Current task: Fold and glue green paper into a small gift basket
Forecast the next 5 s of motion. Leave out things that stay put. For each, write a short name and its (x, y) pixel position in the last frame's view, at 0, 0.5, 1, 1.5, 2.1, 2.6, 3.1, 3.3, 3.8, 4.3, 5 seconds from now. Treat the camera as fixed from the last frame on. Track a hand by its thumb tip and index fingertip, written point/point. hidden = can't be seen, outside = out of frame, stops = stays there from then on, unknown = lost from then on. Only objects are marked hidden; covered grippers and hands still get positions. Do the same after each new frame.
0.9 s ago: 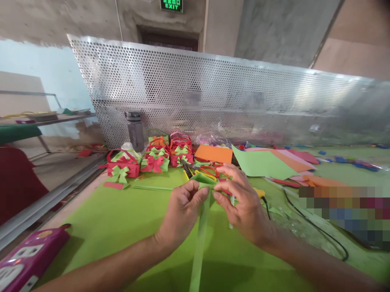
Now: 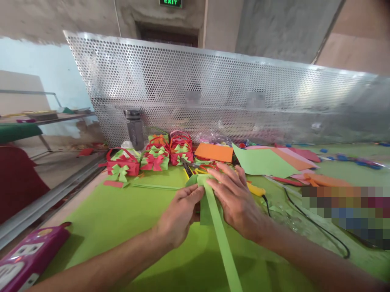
folded green paper basket with strip: (205, 195) (203, 191) (200, 183) (195, 177) (196, 175) (196, 174) (197, 175) (196, 175) (198, 169) (207, 178) (208, 184)
left hand: (209, 187)/(212, 191) (203, 182)/(206, 188) (199, 175)/(204, 177) (197, 174)/(197, 169) (194, 170)/(196, 163) (195, 171)/(195, 160) (196, 172)/(198, 164) (197, 172)/(199, 168) (199, 182)/(199, 194) (208, 197)/(201, 212) (206, 199)/(194, 210)
right hand: (221, 192)/(205, 183) (220, 201)/(200, 194) (216, 207)/(201, 202) (212, 212)/(202, 206) (203, 206)/(208, 217) (200, 205)/(206, 212) (202, 200)/(208, 215) (202, 200)/(207, 216) (218, 181)/(218, 184) (224, 187)/(223, 189) (223, 187)/(225, 192)

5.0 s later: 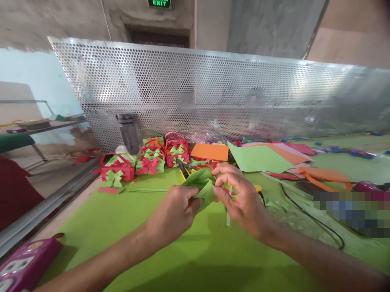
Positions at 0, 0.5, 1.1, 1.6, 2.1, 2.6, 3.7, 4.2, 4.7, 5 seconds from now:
folded green paper basket with strip: (202, 185) (202, 186) (202, 195) (201, 190) (207, 195) (209, 203) (191, 178) (190, 179) (200, 189) (201, 193)
left hand: (201, 200)/(188, 212) (209, 199)/(191, 212) (202, 208)/(184, 209) (191, 207)/(183, 215) (199, 220)/(186, 223) (209, 229)/(201, 232) (201, 193)/(194, 197) (201, 194)/(195, 200) (199, 211)/(185, 216) (198, 219)/(187, 225)
right hand: (216, 187)/(218, 192) (212, 192)/(221, 198) (214, 187)/(223, 193) (214, 188)/(223, 193) (217, 179)/(222, 186) (215, 179)/(218, 185) (203, 204)/(216, 216) (203, 205)/(213, 218) (215, 168)/(214, 170) (205, 171)/(208, 179)

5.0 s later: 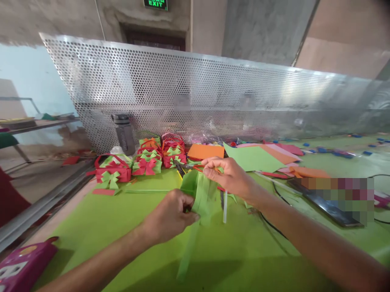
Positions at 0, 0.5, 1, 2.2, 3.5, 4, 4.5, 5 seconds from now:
folded green paper basket with strip: (200, 192) (201, 195) (200, 196) (193, 182) (133, 146) (132, 130) (151, 133) (163, 139)
yellow-handled scissors: (195, 168) (195, 168) (195, 168) hidden (198, 176) (195, 176) stops
left hand: (197, 217)/(186, 222) (191, 220)/(181, 222) (189, 220)/(182, 223) (195, 202)/(187, 207) (153, 151)/(150, 153) (153, 135)/(149, 136) (169, 135)/(164, 136) (181, 143)/(174, 144)
right hand: (203, 171)/(206, 178) (202, 188)/(202, 187) (205, 182)/(207, 186) (216, 161)/(216, 158) (200, 176)/(201, 163) unknown

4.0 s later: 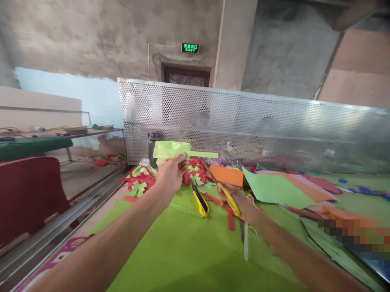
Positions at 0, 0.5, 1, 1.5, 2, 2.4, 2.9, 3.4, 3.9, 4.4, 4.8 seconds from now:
folded green paper basket with strip: (171, 150) (184, 153) (193, 159) (195, 162) (196, 163) (196, 164) (197, 161) (207, 180) (199, 195) (197, 197) (196, 201)
yellow-handled scissors: (218, 198) (219, 198) (219, 199) (219, 198) (219, 198) (220, 197) (225, 192) (220, 217) (224, 218) stops
left hand: (186, 156)/(183, 157) (198, 157)/(194, 157) (207, 164)/(202, 165) (210, 166)/(203, 168) (211, 167)/(204, 170) (213, 167)/(206, 171) (211, 167)/(204, 169) (217, 195)/(210, 198) (207, 212)/(200, 211) (204, 215)/(196, 210) (205, 215)/(200, 210)

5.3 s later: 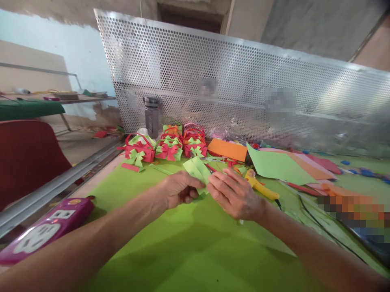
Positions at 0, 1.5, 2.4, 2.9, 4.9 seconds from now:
folded green paper basket with strip: (198, 172) (207, 199) (208, 194) (204, 192) (200, 181)
yellow hot glue gun: (260, 187) (260, 187) (260, 187) hidden (244, 176)
left hand: (209, 186)/(200, 184) (205, 184)/(211, 195) (202, 180)/(214, 180) (199, 176)/(210, 179) (199, 169)/(205, 168)
right hand: (214, 192)/(207, 187) (221, 181)/(219, 191) (223, 179)/(219, 189) (222, 175)/(220, 180) (249, 186)/(243, 179)

